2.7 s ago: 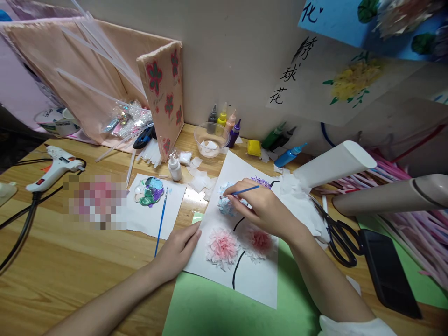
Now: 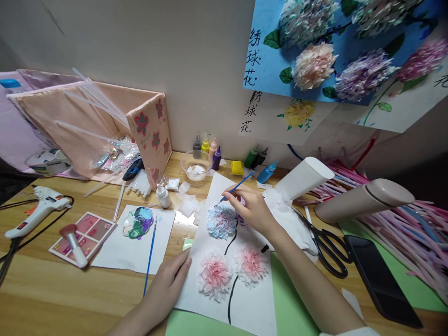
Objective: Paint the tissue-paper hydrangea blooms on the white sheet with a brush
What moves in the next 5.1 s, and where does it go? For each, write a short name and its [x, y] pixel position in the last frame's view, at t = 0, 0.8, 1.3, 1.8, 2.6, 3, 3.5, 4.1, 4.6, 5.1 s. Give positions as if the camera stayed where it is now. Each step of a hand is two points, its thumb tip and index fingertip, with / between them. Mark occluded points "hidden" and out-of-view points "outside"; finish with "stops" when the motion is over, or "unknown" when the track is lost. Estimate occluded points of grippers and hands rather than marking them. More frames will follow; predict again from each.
thin blue paintbrush: [237, 186] [240, 184] [247, 183] [255, 180] [254, 189] [246, 195] [243, 203] [245, 200] [229, 215] [228, 227]
left hand: [193, 260]/[203, 250] [193, 259]/[202, 248] [192, 258]/[200, 247] [191, 257]/[194, 240] [191, 257]/[190, 235] [191, 258]/[191, 234] [191, 259]/[191, 233] [192, 261]/[196, 237] [150, 247]/[142, 260] [142, 259]/[143, 263]
right hand: [227, 194]/[224, 201] [230, 190]/[228, 195] [241, 185]/[238, 193] [247, 192]/[245, 199] [245, 197]/[240, 204] [241, 199]/[234, 203] [239, 206]/[235, 211] [241, 203]/[238, 212] [224, 216]/[217, 218] [220, 229]/[213, 234]

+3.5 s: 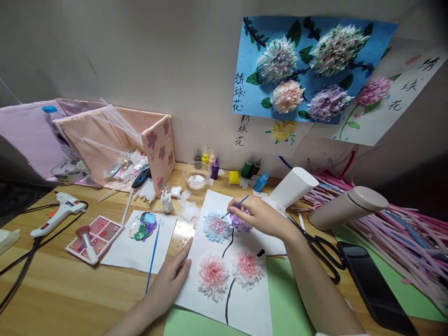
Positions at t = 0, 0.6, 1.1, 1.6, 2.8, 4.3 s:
thin blue paintbrush: [236, 206] [237, 203] [223, 216] [222, 226] [177, 227] [173, 250]
thin blue paintbrush: [153, 256] [153, 256] [153, 256] [151, 261] [154, 246] [175, 228]
left hand: [191, 258]/[191, 236] [191, 260]/[195, 240] [154, 246]/[147, 259] [147, 259]/[147, 263] [149, 252]/[155, 263] [157, 261]/[156, 263]
right hand: [231, 208]/[229, 214] [233, 205]/[232, 214] [219, 217]/[213, 219] [215, 227]/[210, 232] [180, 235]/[176, 234] [172, 235]/[166, 237]

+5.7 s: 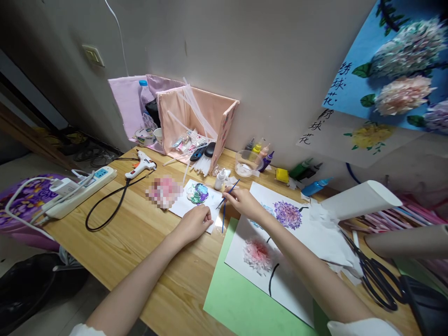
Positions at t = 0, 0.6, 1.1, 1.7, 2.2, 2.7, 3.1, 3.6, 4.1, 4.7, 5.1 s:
thin blue paintbrush: [227, 194] [230, 193] [229, 190] [228, 190] [226, 192] [227, 194] [227, 195] [228, 194] [242, 205] [199, 229] [213, 226]
left hand: [211, 220]/[210, 222] [210, 221]/[212, 207] [211, 221]/[213, 204] [211, 220]/[212, 204] [211, 221]/[213, 205] [211, 221]/[214, 206] [211, 220]/[213, 205] [210, 220]/[212, 203] [208, 226]/[212, 210] [202, 216]/[194, 222] [219, 214]/[212, 219]
right hand: [223, 194]/[223, 201] [226, 196]/[222, 199] [223, 192]/[222, 198] [223, 191]/[221, 198] [222, 192]/[220, 197] [222, 195]/[220, 199] [222, 196]/[220, 201] [222, 195]/[220, 200] [234, 203]/[228, 202] [217, 229]/[213, 226] [326, 276]/[312, 268]

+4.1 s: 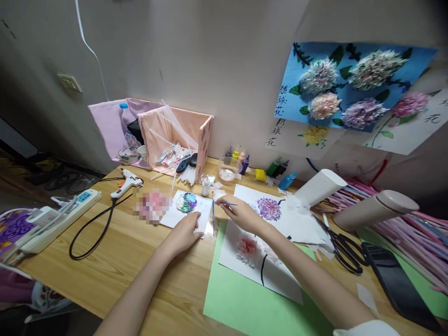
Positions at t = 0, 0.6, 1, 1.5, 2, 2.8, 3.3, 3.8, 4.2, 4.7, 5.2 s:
thin blue paintbrush: [214, 217] [214, 217] [214, 217] [224, 208] [223, 212] [323, 216] [286, 208] [264, 219] [266, 219] [286, 210] [292, 213]
thin blue paintbrush: [225, 204] [192, 235] [204, 228] stops
left hand: [201, 232]/[203, 217] [193, 224]/[187, 231] [209, 219]/[204, 225] [215, 217]/[212, 216] [215, 220]/[213, 221] [238, 235]/[237, 242] [229, 232]/[229, 239] stops
right hand: [220, 206]/[215, 206] [209, 233]/[204, 231] [302, 254]/[291, 250] [335, 265]/[323, 260] [321, 268]/[310, 265] [293, 201]/[282, 202] [269, 202]/[268, 211] [250, 215]/[250, 220] [251, 216]/[251, 221] [272, 204]/[272, 214] [275, 215]/[276, 222]

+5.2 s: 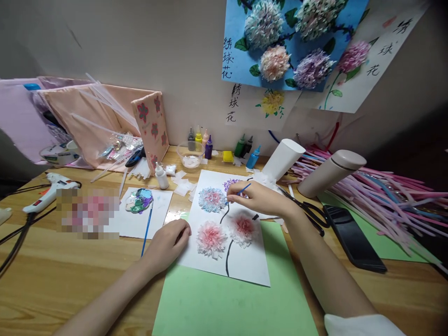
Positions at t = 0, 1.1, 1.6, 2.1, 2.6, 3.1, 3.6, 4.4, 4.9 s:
thin blue paintbrush: [240, 191] [240, 192] [216, 211] [162, 235] [153, 220] [165, 190] [162, 199] [186, 228] [186, 225]
thin blue paintbrush: [147, 229] [147, 229] [147, 229] [143, 223] [140, 248] [146, 243] [150, 240] [150, 235] [150, 233]
left hand: [188, 229]/[189, 237] [188, 229]/[189, 237] [178, 227]/[178, 232] [140, 233]/[143, 233] [152, 231]/[152, 235] [151, 218]/[150, 226] [153, 225]/[154, 227] [157, 216]/[150, 225] [162, 211]/[164, 234]
right hand: [229, 197]/[232, 205] [231, 197]/[235, 205] [209, 211]/[202, 213] [161, 229]/[161, 230] [165, 229]/[158, 228] [163, 199]/[161, 201] [162, 205]/[160, 206] [182, 231]/[173, 234] [178, 226]/[175, 227]

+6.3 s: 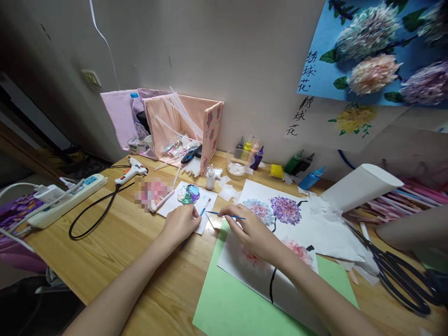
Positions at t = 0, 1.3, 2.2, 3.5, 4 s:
thin blue paintbrush: [225, 216] [231, 207] [229, 215] [229, 218] [229, 219]
thin blue paintbrush: [200, 215] [197, 226] [181, 233] [190, 235] [171, 217]
left hand: [197, 217]/[196, 219] [198, 218]/[196, 223] [189, 229]/[186, 230] [198, 222]/[191, 235] [188, 219]/[176, 221]
right hand: [227, 218]/[218, 220] [232, 211]/[223, 208] [229, 216]/[221, 215] stops

